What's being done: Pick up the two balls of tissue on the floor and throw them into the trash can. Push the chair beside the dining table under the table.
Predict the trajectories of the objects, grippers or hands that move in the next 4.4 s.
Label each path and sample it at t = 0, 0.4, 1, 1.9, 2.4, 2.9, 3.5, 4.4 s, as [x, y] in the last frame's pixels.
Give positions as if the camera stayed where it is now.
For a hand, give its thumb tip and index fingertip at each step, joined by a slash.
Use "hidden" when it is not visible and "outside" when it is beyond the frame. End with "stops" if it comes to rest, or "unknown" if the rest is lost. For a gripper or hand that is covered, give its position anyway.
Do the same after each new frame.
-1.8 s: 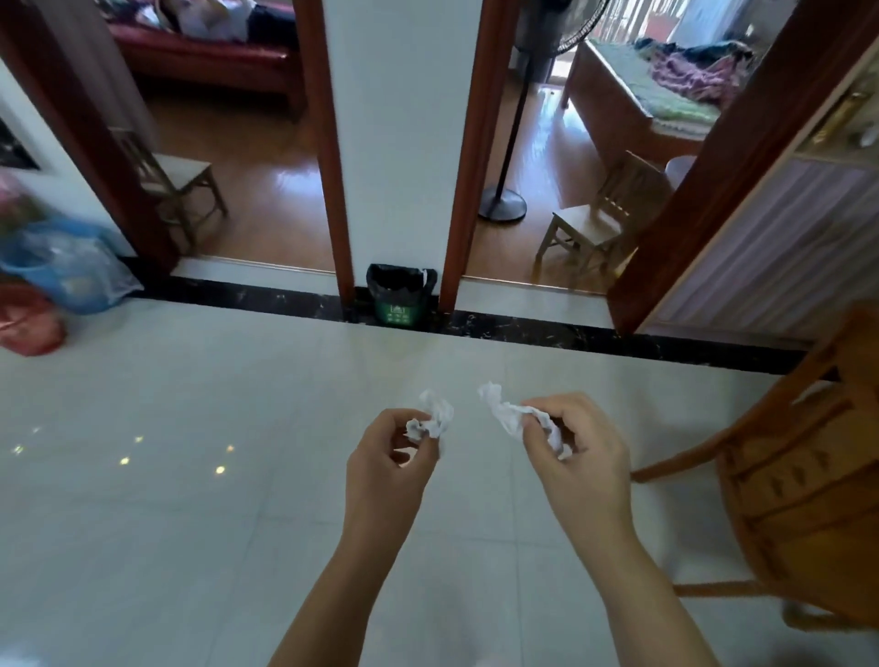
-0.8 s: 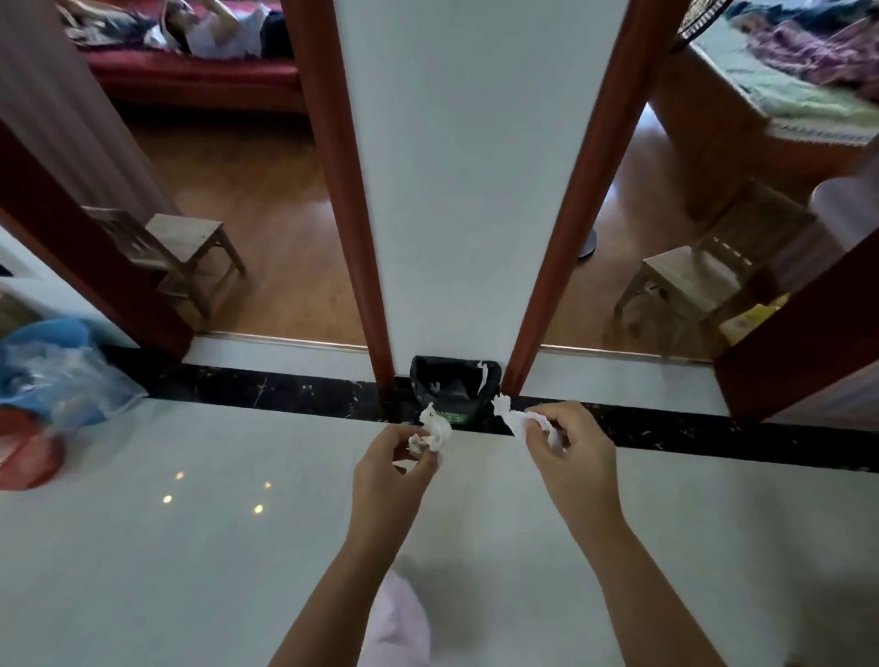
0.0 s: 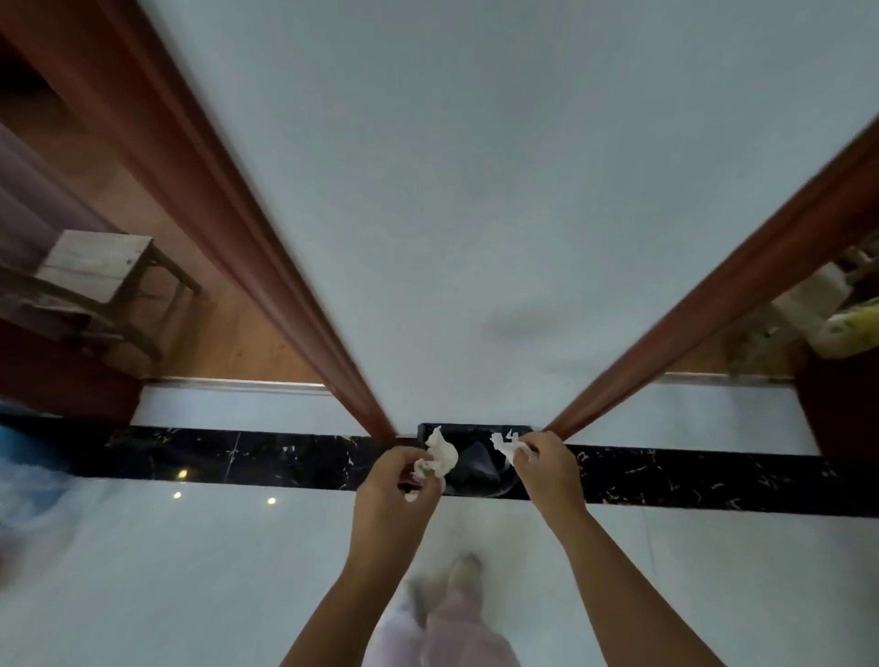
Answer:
crumpled white tissue ball: [435, 458] [423, 419] [457, 416] hidden hidden hidden hidden hidden
crumpled white tissue ball: [510, 446] [486, 423] hidden hidden hidden hidden hidden hidden
left hand: [437, 473]/[439, 466] [423, 434]/[423, 423] [454, 425]/[453, 421] [494, 427]/[492, 409] [648, 471]/[646, 438] outside unknown
right hand: [524, 449]/[517, 447] [493, 426]/[490, 419] [514, 448]/[522, 432] [560, 442]/[566, 432] [709, 512]/[735, 481] unknown

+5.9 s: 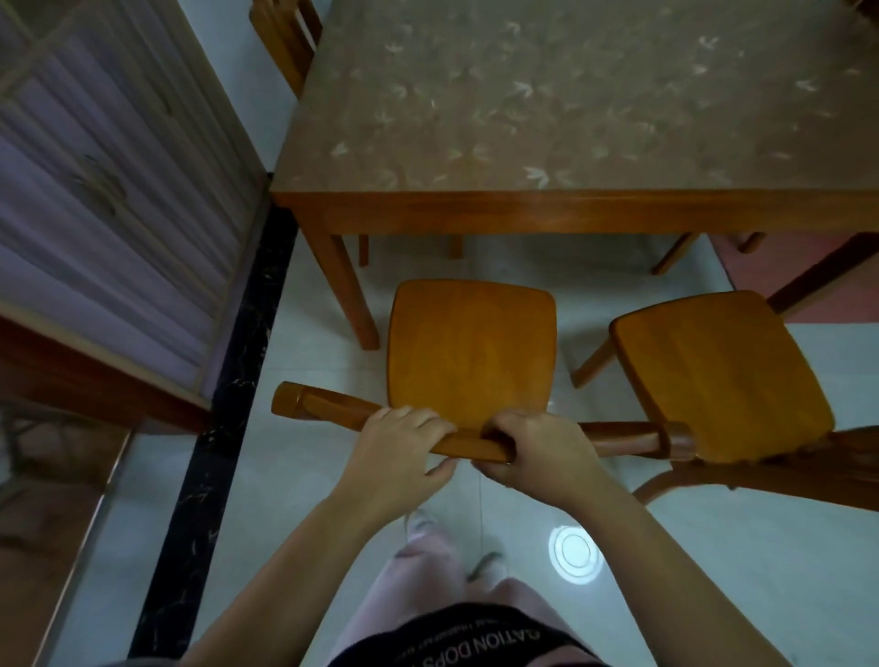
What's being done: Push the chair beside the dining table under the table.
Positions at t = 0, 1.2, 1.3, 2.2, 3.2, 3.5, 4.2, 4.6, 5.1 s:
wooden dining chair: [471, 399] [467, 344] [469, 335] [472, 274] [467, 255] [467, 257] [471, 255] [465, 253] [465, 249]
left hand: [459, 456]/[452, 441] [454, 407]/[473, 398] [459, 392]/[478, 384] [462, 254]/[474, 243] [454, 198]/[466, 192] [456, 194]/[468, 188] [454, 198]/[462, 189] [445, 198]/[458, 189] [446, 195]/[459, 185]
right hand: [469, 454]/[485, 437] [481, 413]/[488, 404] [485, 398]/[489, 388] [476, 259]/[483, 256] [468, 204]/[472, 200] [467, 198]/[478, 186] [468, 198]/[477, 186] [461, 196]/[474, 186] [460, 191]/[468, 190]

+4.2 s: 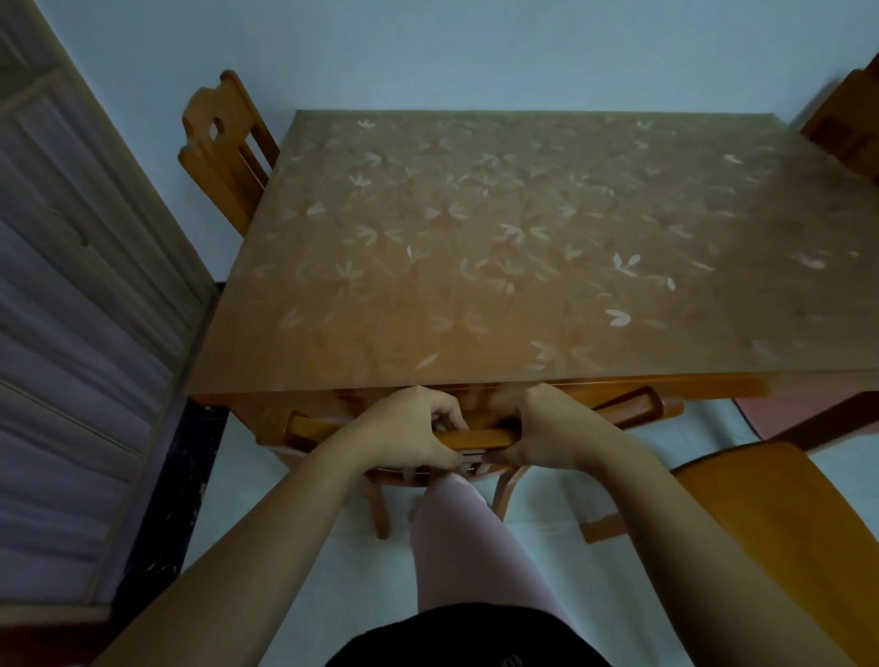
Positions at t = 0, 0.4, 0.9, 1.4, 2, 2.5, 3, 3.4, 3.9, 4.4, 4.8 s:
wooden dining chair: [470, 451] [461, 447] [461, 441] [461, 442] [458, 451] [447, 449] stops
left hand: [462, 464]/[472, 441] [448, 457]/[465, 437] [448, 450]/[465, 428] [450, 449]/[469, 428] [457, 446]/[465, 427] [513, 382]/[503, 347] outside/[824, 394] outside unknown
right hand: [482, 456]/[497, 444] [471, 452]/[493, 445] [469, 444]/[481, 439] [467, 443]/[480, 438] [468, 443]/[480, 437] [565, 416]/[562, 386] outside outside unknown

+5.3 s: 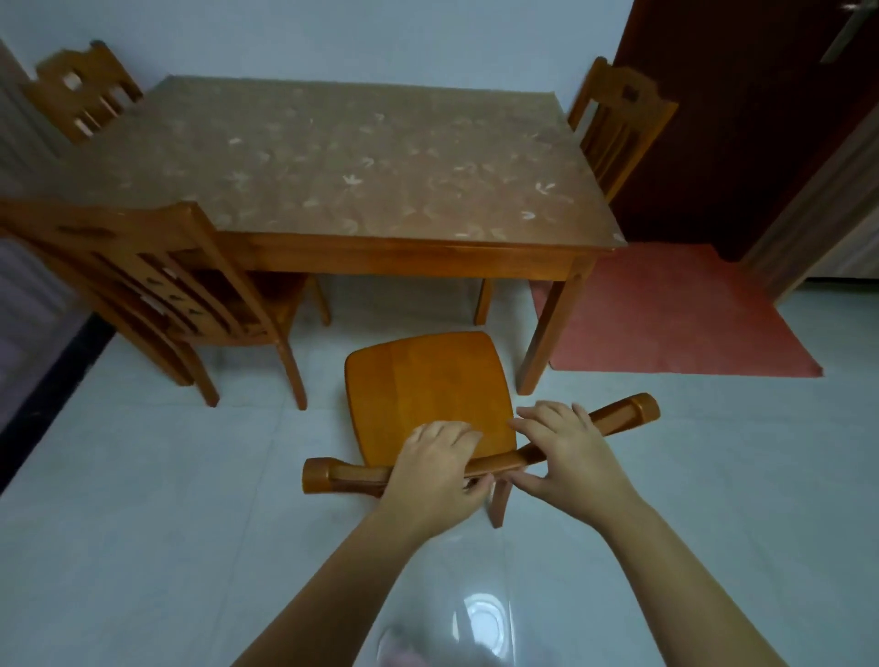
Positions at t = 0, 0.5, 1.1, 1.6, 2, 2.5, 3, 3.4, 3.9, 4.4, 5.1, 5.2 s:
wooden dining chair: [460, 429] [441, 429] [443, 427] [448, 426] [442, 393] [442, 355] [444, 357] [443, 360] [438, 369] [451, 368] [450, 364] [450, 360]
left hand: [499, 461]/[488, 414] [507, 468]/[490, 445] [506, 469]/[495, 463] [499, 471]/[495, 463] [482, 411]/[478, 403] [467, 321]/[463, 317] [467, 300]/[460, 295] [466, 301]/[460, 296] [467, 303]/[457, 297] [468, 298]/[457, 295] [455, 285]/[450, 282] [451, 274]/[445, 272]
right hand: [498, 471]/[505, 423] [518, 465]/[499, 427] [501, 470]/[503, 461] [498, 469]/[507, 457] [482, 413]/[496, 402] [466, 320]/[478, 320] [471, 301]/[478, 303] [468, 301]/[475, 302] [467, 303]/[478, 291] [475, 310]/[474, 300] [464, 297]/[458, 286] [460, 284]/[454, 276]

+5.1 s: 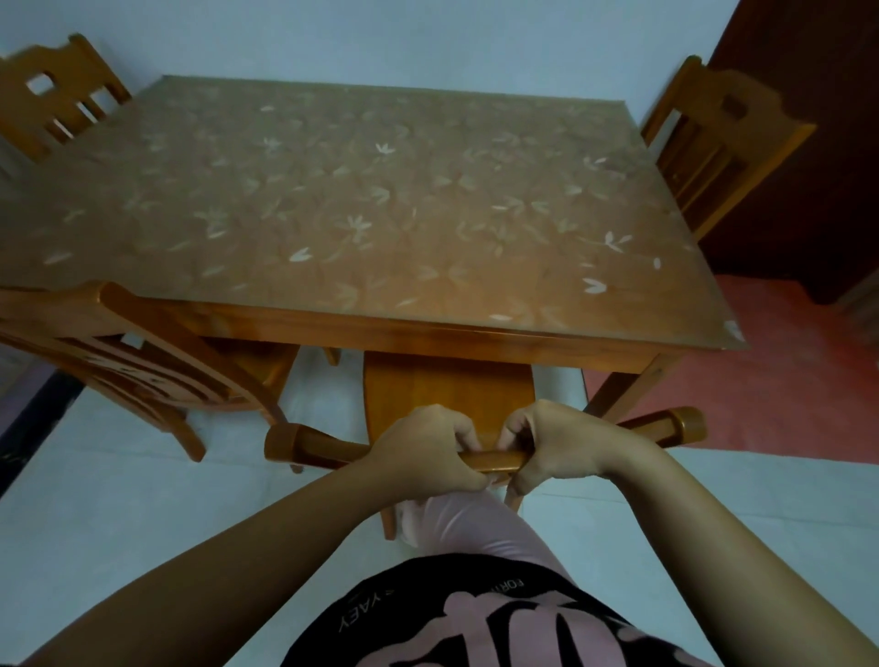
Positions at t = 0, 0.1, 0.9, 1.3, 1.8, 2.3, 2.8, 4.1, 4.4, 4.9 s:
wooden dining chair: [474, 440] [472, 424] [450, 335] [434, 334] [424, 333] [425, 329] [420, 327] [385, 330] [355, 330] [342, 331]
left hand: [494, 476]/[485, 463] [487, 450]/[477, 440] [449, 339]/[444, 332] [427, 337]/[425, 328] [418, 342]/[417, 333] [415, 335]/[414, 327] [412, 336]/[413, 329] [384, 341]/[383, 332] [354, 339]/[353, 331] [342, 341]/[340, 334]
right hand: [508, 494]/[498, 468] [502, 465]/[492, 444] [463, 346]/[457, 336] [441, 341]/[435, 333] [423, 338]/[427, 335] [436, 341]/[429, 335] [431, 340]/[423, 336] [382, 330]/[402, 340] [355, 333]/[375, 338] [346, 340]/[363, 338]

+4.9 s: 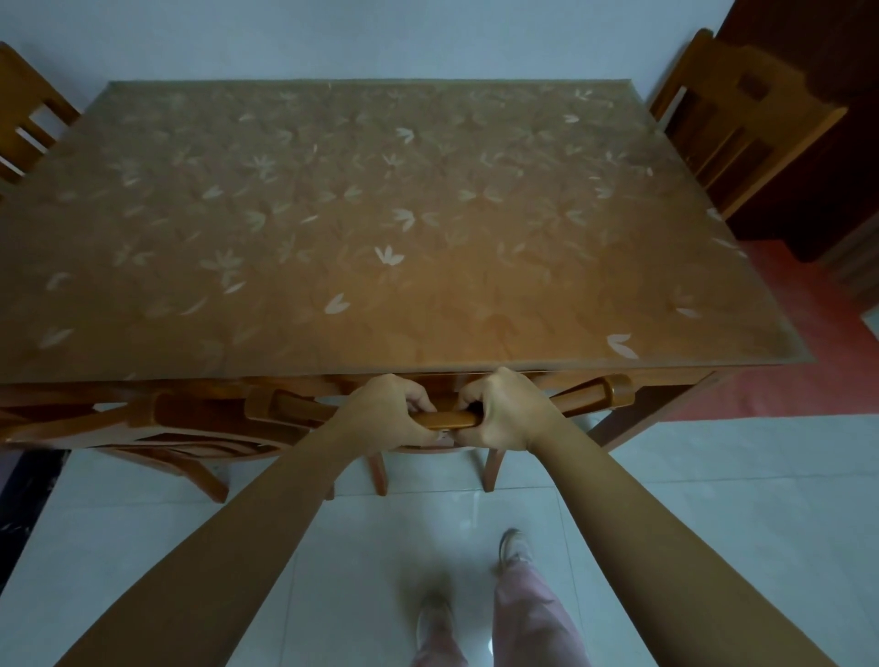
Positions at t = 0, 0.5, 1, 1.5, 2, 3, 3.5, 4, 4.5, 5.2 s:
wooden dining chair: [445, 424] [438, 428] [376, 411] stops
left hand: [450, 439]/[442, 426] [438, 431]/[436, 418] [525, 408]/[523, 388] outside outside outside outside/[860, 34] [807, 55]/[777, 56] [780, 74]/[758, 75] [788, 82]/[774, 81]
right hand: [450, 433]/[469, 430] [449, 429]/[459, 428] [587, 407]/[584, 388] outside outside outside outside [803, 57]/[782, 38] [775, 66]/[751, 64] [777, 81]/[760, 86]

